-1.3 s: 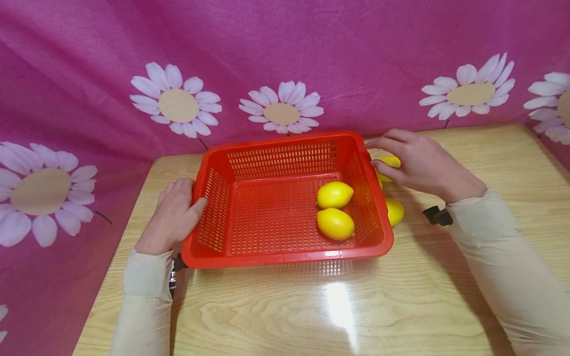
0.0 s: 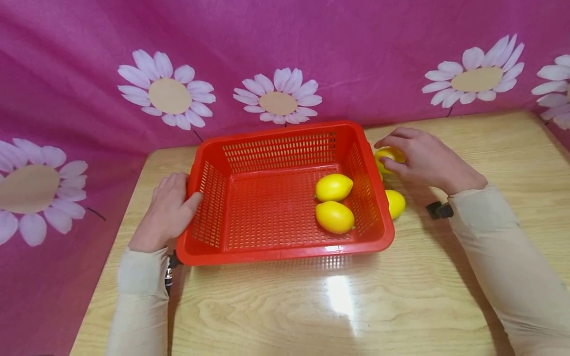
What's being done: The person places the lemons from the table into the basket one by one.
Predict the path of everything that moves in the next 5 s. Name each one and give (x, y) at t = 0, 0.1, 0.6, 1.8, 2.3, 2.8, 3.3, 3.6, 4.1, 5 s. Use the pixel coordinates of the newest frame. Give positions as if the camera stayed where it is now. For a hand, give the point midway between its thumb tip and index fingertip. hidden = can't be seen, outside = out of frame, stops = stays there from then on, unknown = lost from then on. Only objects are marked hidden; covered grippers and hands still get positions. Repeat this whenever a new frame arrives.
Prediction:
right hand: (379, 159) (379, 159) (382, 161) (381, 165) (384, 166) (383, 167) (380, 170) (379, 172) (382, 170) (387, 160)

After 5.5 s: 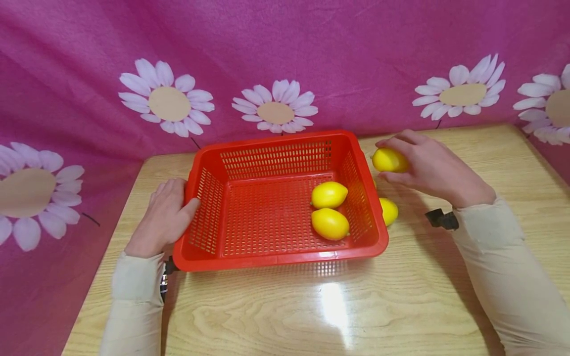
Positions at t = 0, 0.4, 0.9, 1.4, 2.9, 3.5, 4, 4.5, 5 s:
yellow lemon: (390, 160) (389, 159) (385, 161) (380, 165) (353, 183) (341, 177) (337, 173) (332, 169) (328, 169)
right hand: (380, 165) (378, 163) (374, 166) (368, 168) (342, 187) (333, 182) (331, 178) (325, 174) (321, 175)

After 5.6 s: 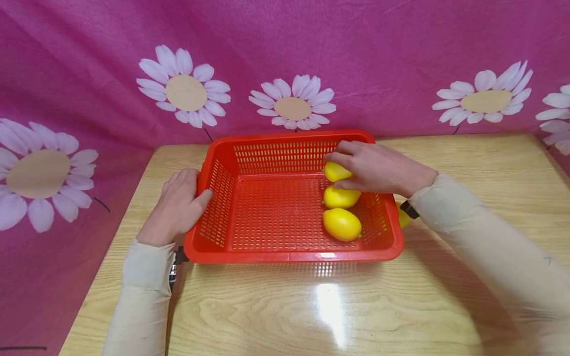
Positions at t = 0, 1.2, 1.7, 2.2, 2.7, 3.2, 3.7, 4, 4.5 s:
right hand: (332, 176) (330, 176) (331, 178) (331, 178) (331, 179) (333, 177) (337, 169) (343, 164) (354, 150)

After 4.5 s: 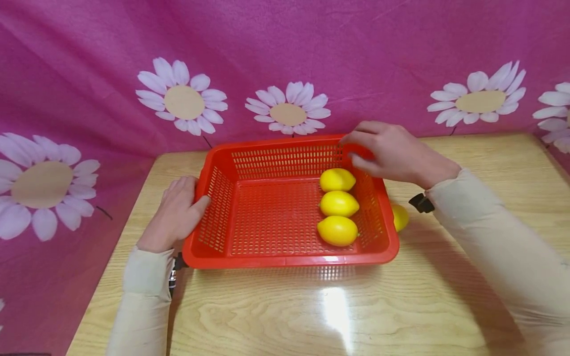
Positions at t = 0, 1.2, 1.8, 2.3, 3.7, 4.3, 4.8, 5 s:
right hand: (348, 153) (371, 135) (369, 148) (363, 150) (353, 146) (352, 141) stops

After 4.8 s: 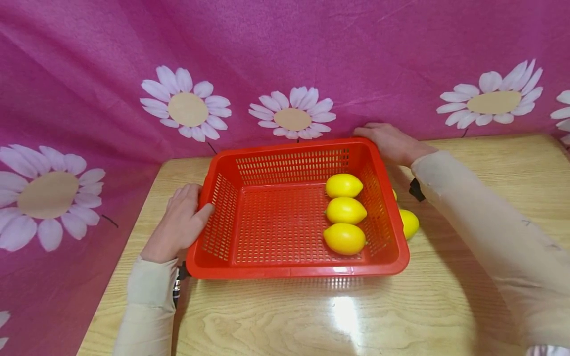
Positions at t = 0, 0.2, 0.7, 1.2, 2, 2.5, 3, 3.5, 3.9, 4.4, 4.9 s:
dark green lime: hidden hidden hidden (372, 140) (389, 137) (390, 134) (382, 141) (369, 149) (359, 156) (342, 164) (322, 171)
right hand: (356, 145) (354, 147) (355, 146) (363, 145) (384, 138) (387, 135) (377, 138) (367, 146) (358, 152) (341, 160) (321, 166)

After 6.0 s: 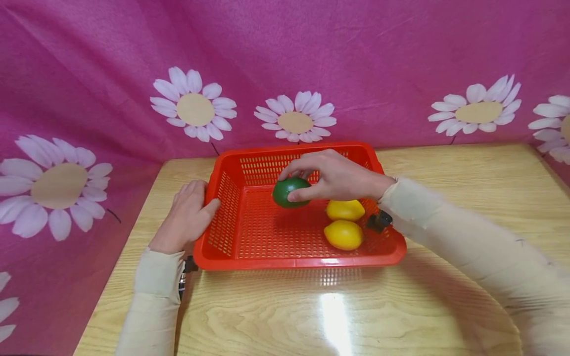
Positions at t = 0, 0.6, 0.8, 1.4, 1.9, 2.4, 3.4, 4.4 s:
dark green lime: (292, 193) (289, 209) (288, 212) (291, 218) (296, 223) (300, 226) (307, 237) (311, 241)
right hand: (289, 190) (285, 206) (284, 209) (286, 219) (289, 225) (294, 229) (298, 233) (297, 226)

